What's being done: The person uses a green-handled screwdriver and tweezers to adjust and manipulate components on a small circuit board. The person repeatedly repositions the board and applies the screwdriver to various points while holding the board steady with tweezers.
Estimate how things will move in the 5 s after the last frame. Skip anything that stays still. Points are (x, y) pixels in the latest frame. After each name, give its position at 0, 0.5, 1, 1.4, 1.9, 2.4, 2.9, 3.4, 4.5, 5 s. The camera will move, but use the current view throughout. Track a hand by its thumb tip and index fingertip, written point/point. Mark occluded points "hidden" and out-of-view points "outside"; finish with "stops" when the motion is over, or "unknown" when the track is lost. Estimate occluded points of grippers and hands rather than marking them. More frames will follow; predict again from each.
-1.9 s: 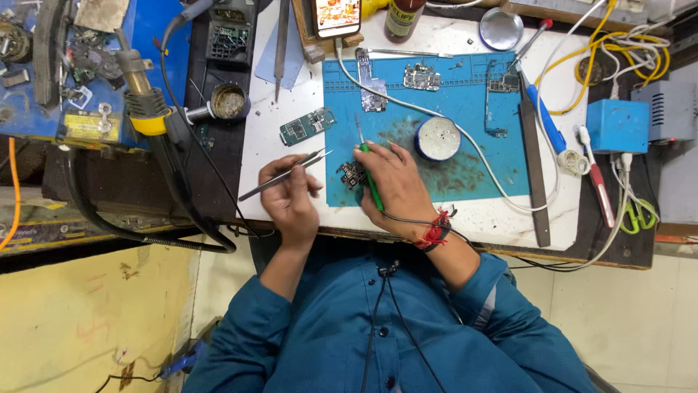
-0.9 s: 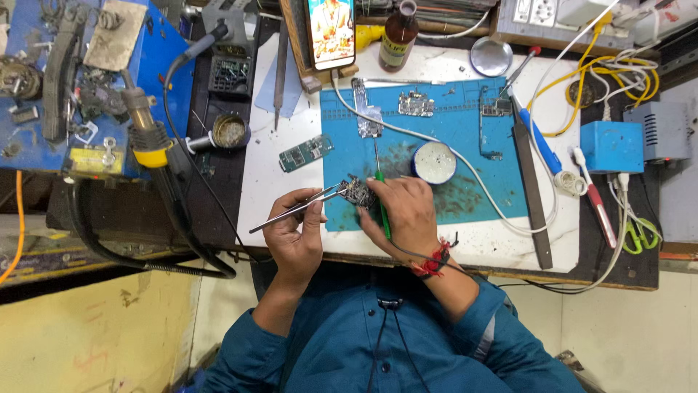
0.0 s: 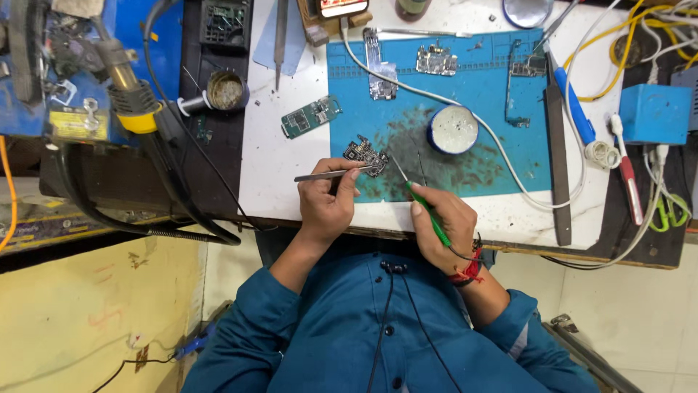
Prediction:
right hand: (419, 205)/(417, 188) (417, 201)/(424, 193) (415, 192)/(424, 183) (413, 193)/(422, 191) (415, 203)/(422, 199) (414, 206)/(421, 201) stops

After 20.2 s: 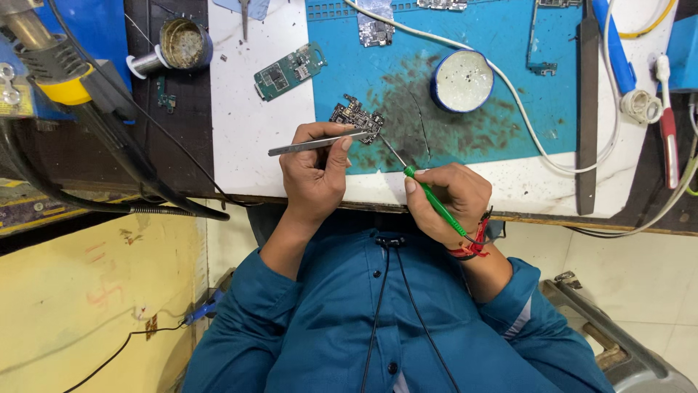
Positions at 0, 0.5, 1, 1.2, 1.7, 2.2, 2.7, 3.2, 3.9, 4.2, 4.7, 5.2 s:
green-handled screwdriver-like tool: (425, 190) (429, 194) (432, 186) (442, 178) (383, 134) (394, 164) (375, 107) (438, 154) (430, 170) (446, 174) (444, 170) (439, 166)
metal tweezers: (317, 143) (320, 145) (318, 144) (317, 143) (282, 141) (291, 174) (269, 133) (315, 125) (332, 131) (330, 134) (316, 124) (324, 128)
small black circuit board: (357, 119) (360, 121) (359, 116) (359, 116) (355, 121) (362, 158) (354, 117) (374, 111) (378, 116) (375, 116) (374, 112) (375, 109)
left hand: (349, 139)/(343, 131) (351, 139)/(344, 133) (349, 139)/(343, 132) (346, 137)/(340, 129) (298, 134)/(289, 122) (305, 171)/(301, 160) (287, 129)/(277, 118) (342, 115)/(341, 107) (358, 128)/(358, 120) (358, 127)/(358, 118) (347, 121)/(347, 112) (352, 126)/(352, 119)
right hand: (412, 178)/(420, 176) (415, 181)/(425, 178) (420, 175)/(428, 170) (421, 173)/(423, 158) (354, 156)/(368, 110) (364, 180)/(380, 142) (340, 134)/(357, 79) (423, 156)/(427, 119) (410, 152)/(418, 135) (426, 151)/(435, 138) (424, 147)/(434, 138) (418, 143)/(429, 135)

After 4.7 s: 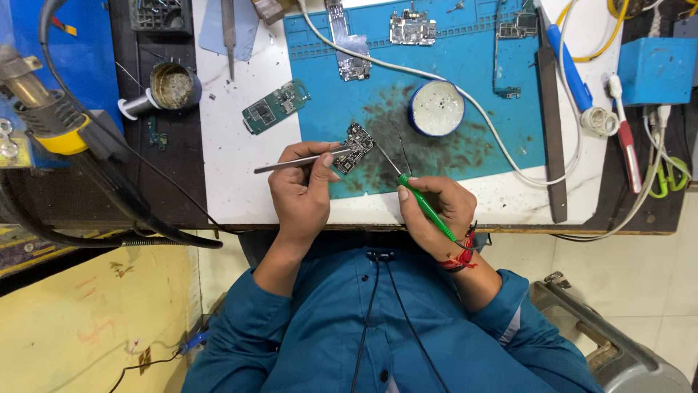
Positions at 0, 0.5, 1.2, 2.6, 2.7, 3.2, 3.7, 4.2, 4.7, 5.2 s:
right hand: (400, 178)/(408, 170) (394, 174)/(404, 168) (395, 180)/(403, 176) (395, 188)/(403, 184) stops

